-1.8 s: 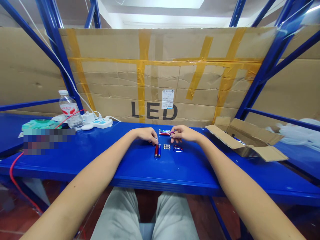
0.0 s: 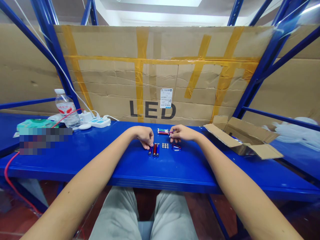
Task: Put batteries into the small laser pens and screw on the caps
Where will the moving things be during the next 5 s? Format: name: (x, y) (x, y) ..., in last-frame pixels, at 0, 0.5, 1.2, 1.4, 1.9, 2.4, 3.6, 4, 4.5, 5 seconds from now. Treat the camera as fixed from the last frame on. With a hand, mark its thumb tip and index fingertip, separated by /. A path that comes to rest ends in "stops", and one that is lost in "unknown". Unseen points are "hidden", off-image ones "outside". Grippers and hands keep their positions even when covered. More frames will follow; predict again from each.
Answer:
purple carabiner clip: (171, 133) (171, 133) (170, 129) (168, 129) (166, 127) (166, 127) (182, 137) (179, 141) (176, 144) (176, 144)
left hand: (153, 149)/(152, 145) (153, 149)/(153, 145) (169, 134)/(170, 130) (167, 131)/(167, 130) (163, 129)/(165, 128) (163, 129)/(165, 129) (154, 135)/(155, 134) (151, 138)/(152, 138) stops
right hand: (169, 137)/(171, 135) (169, 137)/(171, 135) (166, 132)/(170, 132) (165, 131)/(166, 130) (168, 131)/(162, 129) (167, 130)/(163, 129) (182, 140)/(181, 139) (180, 141)/(178, 141) stops

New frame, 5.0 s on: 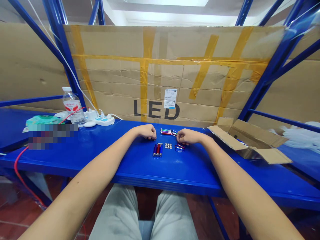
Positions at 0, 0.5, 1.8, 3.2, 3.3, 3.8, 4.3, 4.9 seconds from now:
left hand: (154, 139)/(154, 140) (154, 142)/(155, 143) (167, 136)/(165, 137) (169, 133)/(170, 133) (170, 133)/(169, 133) (170, 132)/(169, 134) (166, 136)/(166, 137) (163, 135)/(163, 134)
right hand: (181, 142)/(179, 142) (180, 139)/(179, 139) (176, 139)/(174, 140) (171, 134)/(172, 132) (170, 134)/(172, 132) (170, 132)/(173, 133) (174, 134)/(175, 134) (172, 134)/(174, 134)

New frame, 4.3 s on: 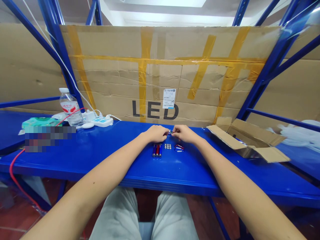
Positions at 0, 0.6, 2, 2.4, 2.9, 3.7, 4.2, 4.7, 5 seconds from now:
red laser pen body: (166, 134) (162, 132) (165, 136) (164, 135) (157, 138) (146, 142) (146, 145) (150, 150) (151, 150)
left hand: (165, 136)/(166, 137) (162, 136)/(162, 135) (168, 142)/(165, 141) (167, 139)/(165, 137) (148, 140)/(149, 140) (148, 140)/(150, 140) (149, 143)/(150, 142) (153, 147)/(152, 145) (154, 148)/(152, 145)

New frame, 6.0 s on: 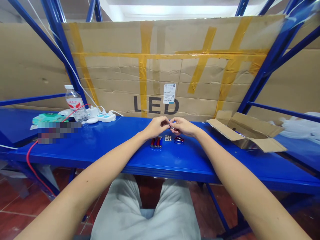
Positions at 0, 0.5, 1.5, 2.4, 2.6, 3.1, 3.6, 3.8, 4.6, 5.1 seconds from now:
red carabiner clip: (171, 123) (169, 122) (186, 134) (185, 134) (185, 134) (185, 135) (182, 136) stops
left hand: (170, 126)/(170, 126) (166, 125)/(167, 124) (153, 124)/(152, 123) (149, 132)/(150, 134) (150, 134)/(152, 136) (151, 134)/(153, 136) (150, 130)/(150, 132) (150, 130)/(150, 132) (153, 134)/(153, 134) (154, 136)/(153, 134)
right hand: (168, 125)/(170, 125) (169, 125)/(166, 126) (186, 135)/(183, 134) (184, 135)/(182, 135) (184, 135)/(182, 135) (183, 135)/(183, 136) (183, 135)/(181, 135) (182, 135)/(181, 135) (180, 134)/(182, 135) (179, 134)/(182, 135)

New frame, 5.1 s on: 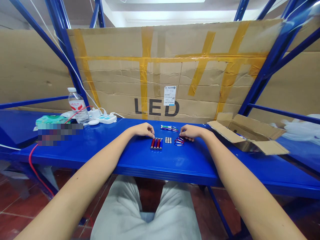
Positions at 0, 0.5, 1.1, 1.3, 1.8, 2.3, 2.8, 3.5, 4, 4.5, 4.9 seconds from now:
blue-purple carabiner clip: (174, 130) (174, 130) (177, 130) (175, 126) (175, 123) (176, 125) (176, 127) (175, 127) (176, 126) (174, 127) (174, 124)
left hand: (154, 138)/(153, 136) (154, 134)/(153, 134) (165, 132)/(166, 131) (167, 128)/(168, 127) (173, 125)/(173, 124) (170, 128)/(170, 129) (164, 133)/(165, 133) (169, 132)/(169, 133) (170, 132)/(171, 134) (168, 136)/(169, 136) (168, 131)/(167, 130)
right hand: (180, 136)/(183, 137) (180, 136)/(182, 137) (178, 131)/(175, 131) (173, 129)/(172, 123) (171, 125)/(173, 127) (171, 128)/(174, 130) (175, 129)/(175, 131) (173, 127)/(173, 130) (173, 127)/(173, 130) (171, 129)/(172, 132) (172, 124)/(173, 128)

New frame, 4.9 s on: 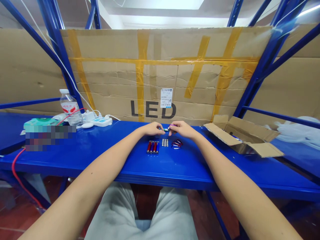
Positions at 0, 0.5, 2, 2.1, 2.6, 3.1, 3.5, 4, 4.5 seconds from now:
blue-purple carabiner clip: (171, 127) (174, 128) (174, 130) (174, 130) (173, 128) (166, 126) stops
left hand: (165, 134)/(164, 133) (144, 137)/(144, 137) (148, 145)/(147, 139) (148, 145)/(147, 139) (152, 136)/(149, 133) (163, 130)/(164, 128) (160, 129)/(162, 128) (161, 129)/(163, 128) (161, 131)/(164, 129)
right hand: (169, 127)/(170, 131) (172, 127)/(174, 132) (172, 132)/(174, 135) (172, 132)/(174, 135) (169, 129)/(172, 132) (162, 128)/(164, 132) (161, 132)/(159, 129) (162, 131)/(161, 129) (163, 129)/(162, 129)

